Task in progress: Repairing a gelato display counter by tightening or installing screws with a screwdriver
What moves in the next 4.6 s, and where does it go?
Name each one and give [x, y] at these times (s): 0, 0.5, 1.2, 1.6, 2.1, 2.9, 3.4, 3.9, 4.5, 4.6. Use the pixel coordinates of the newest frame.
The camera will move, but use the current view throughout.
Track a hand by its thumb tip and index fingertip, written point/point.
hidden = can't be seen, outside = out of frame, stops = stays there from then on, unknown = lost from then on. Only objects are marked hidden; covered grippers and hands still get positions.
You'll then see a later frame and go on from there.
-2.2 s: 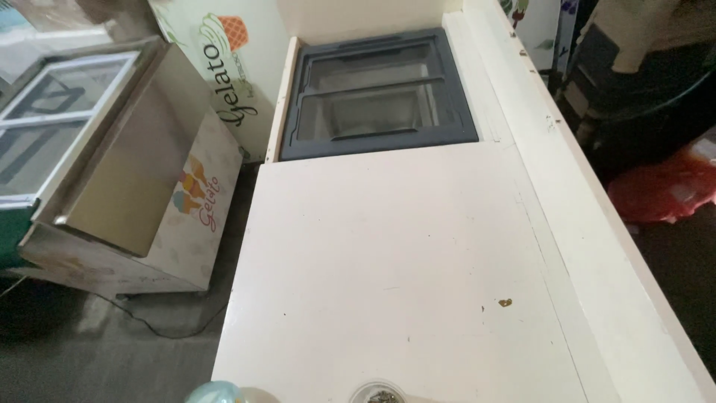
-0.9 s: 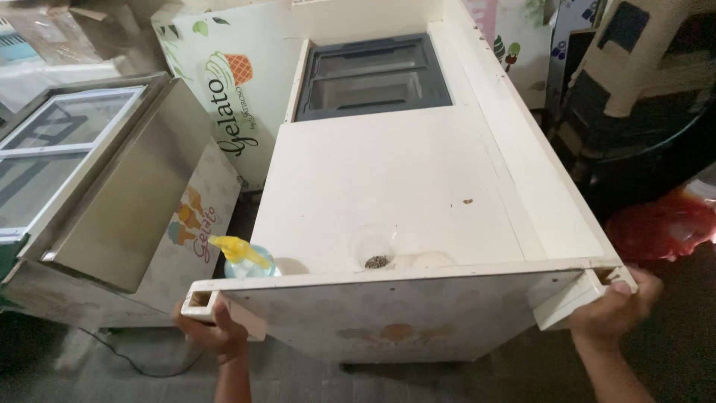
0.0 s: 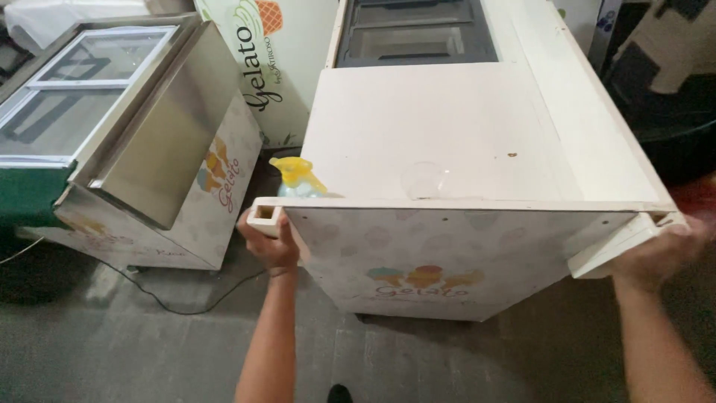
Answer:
white gelato display counter: [431, 157] [416, 143] [437, 146] stops
blue spray bottle with yellow trigger: [299, 181] [299, 181] [299, 181] [310, 186] [311, 169] [347, 162] stops
black and red screwdriver: [350, 226] [350, 226] [350, 226] [338, 241] [297, 207] [499, 395] [534, 348] [574, 325] [586, 320] [589, 319]
left hand: [285, 216]/[258, 208] [322, 232]/[285, 206] [289, 249]/[305, 207] [319, 240]/[325, 200] [327, 210]/[327, 167] [286, 221]/[308, 205] [284, 253]/[288, 234] [556, 256]/[581, 262] [567, 253]/[584, 249] [569, 253]/[585, 249]
right hand: [674, 217]/[666, 213] [511, 179]/[514, 162] [373, 220]/[371, 213] [352, 245]/[356, 251] [329, 216]/[307, 212] outside/[516, 393] [520, 381]/[546, 348] [583, 343]/[576, 322] [603, 338]/[577, 315] [604, 339]/[575, 317]

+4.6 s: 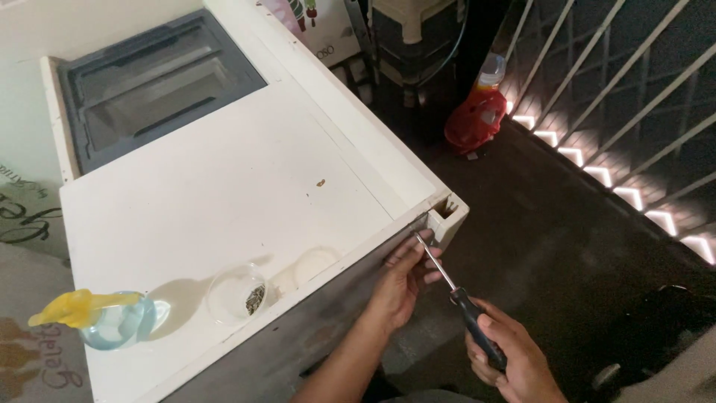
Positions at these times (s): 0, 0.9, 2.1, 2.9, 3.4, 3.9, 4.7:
black and red screwdriver: [464, 305] [469, 299] [470, 303] [475, 299] [473, 304] [474, 302] [478, 298]
left hand: [418, 247]/[429, 232] [417, 243]/[430, 232] [436, 255]/[451, 259] [430, 247]/[444, 250] [425, 246]/[440, 248] [422, 244]/[438, 245] [416, 239]/[433, 235]
right hand: [485, 316]/[455, 301] [496, 309]/[455, 300] [483, 349]/[481, 296] [480, 347]/[485, 298] [475, 355]/[483, 307] [479, 353]/[491, 304] [486, 340]/[489, 302]

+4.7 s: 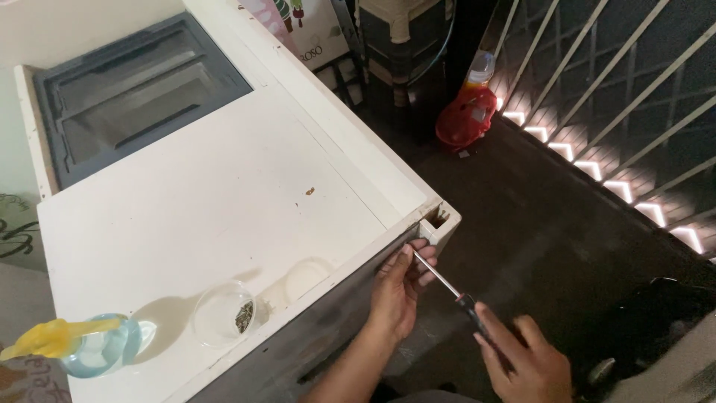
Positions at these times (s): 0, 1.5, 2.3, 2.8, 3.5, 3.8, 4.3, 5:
black and red screwdriver: [469, 307] [462, 301] [507, 307] [498, 328] [483, 366] outside outside [399, 331]
left hand: [404, 248]/[421, 242] [402, 239]/[408, 234] [393, 233]/[399, 235] [374, 290]/[385, 305] [193, 331]/[194, 318] outside outside [381, 337]/[386, 340]
right hand: [477, 349]/[479, 310] [473, 338]/[476, 300] [492, 332]/[487, 310] unknown

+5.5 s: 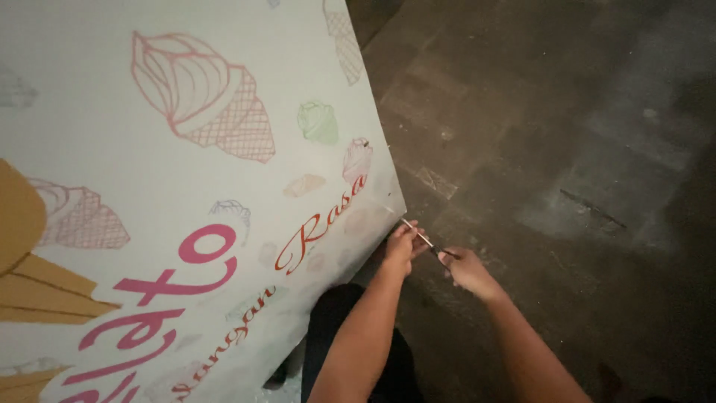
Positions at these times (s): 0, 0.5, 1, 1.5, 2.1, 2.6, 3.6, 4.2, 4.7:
black and red screwdriver: [435, 250] [440, 249] [441, 250] [443, 252] [450, 249] stops
left hand: [417, 228]/[416, 221] [416, 226]/[407, 214] [417, 225]/[407, 213] [418, 224]/[409, 214] [426, 223]/[432, 225] [424, 224]/[432, 225] [422, 220]/[430, 221] [417, 219]/[426, 218] [414, 218]/[423, 215]
right hand: [445, 258]/[446, 257] [449, 253]/[445, 260] [452, 254]/[446, 258] [456, 245]/[451, 256] [461, 246]/[459, 255] [469, 260]/[469, 259] [480, 257]/[477, 262] [479, 255]/[476, 256] [487, 250]/[471, 262]

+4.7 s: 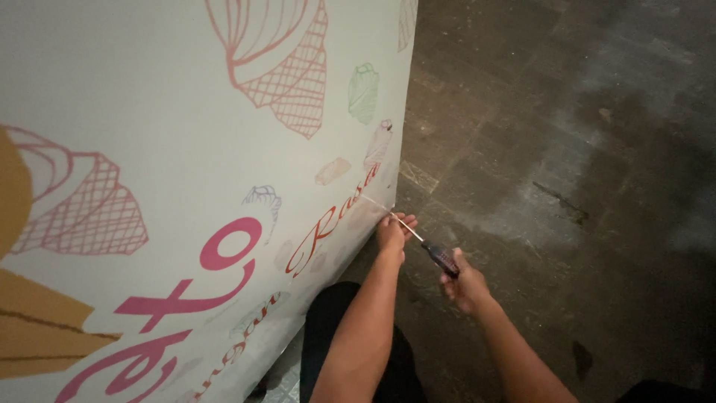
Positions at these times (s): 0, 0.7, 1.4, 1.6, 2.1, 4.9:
black and red screwdriver: [430, 247] [434, 244] [418, 256] [418, 253] [424, 241] outside
left hand: [391, 216]/[399, 214] [389, 213]/[395, 207] [383, 211]/[387, 210] stops
right hand: [463, 247]/[447, 259] [462, 249]/[456, 248] [433, 260]/[430, 256] [425, 266]/[434, 251] [424, 259]/[437, 241] outside

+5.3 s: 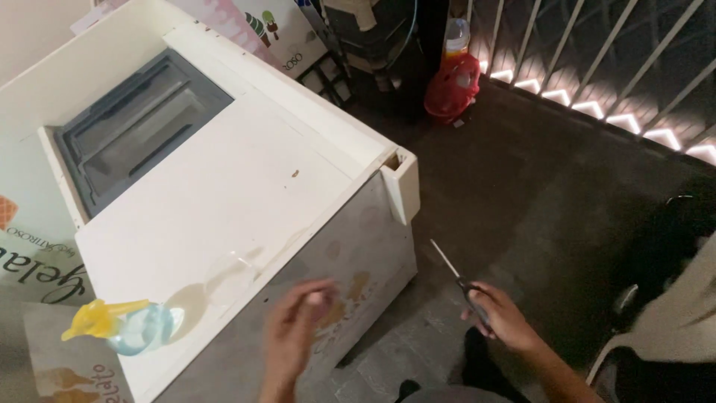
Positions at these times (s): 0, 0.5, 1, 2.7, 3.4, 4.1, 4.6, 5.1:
black and red screwdriver: [464, 287] [446, 253] [447, 246] [450, 237] [456, 243] [449, 242] [452, 245] [454, 255]
left hand: [321, 292]/[332, 280] [401, 229]/[408, 224] [401, 225]/[407, 219] [411, 217]/[417, 213] [412, 217]/[415, 213] [428, 225]/[436, 225] [430, 225]/[434, 222] [426, 226]/[426, 226]
right hand: [475, 294]/[463, 295] [460, 260]/[448, 259] [458, 250]/[449, 254] [459, 260]/[453, 235] [473, 238]/[451, 248] [459, 258]/[457, 247] [458, 250]/[455, 251] [456, 261]/[452, 253]

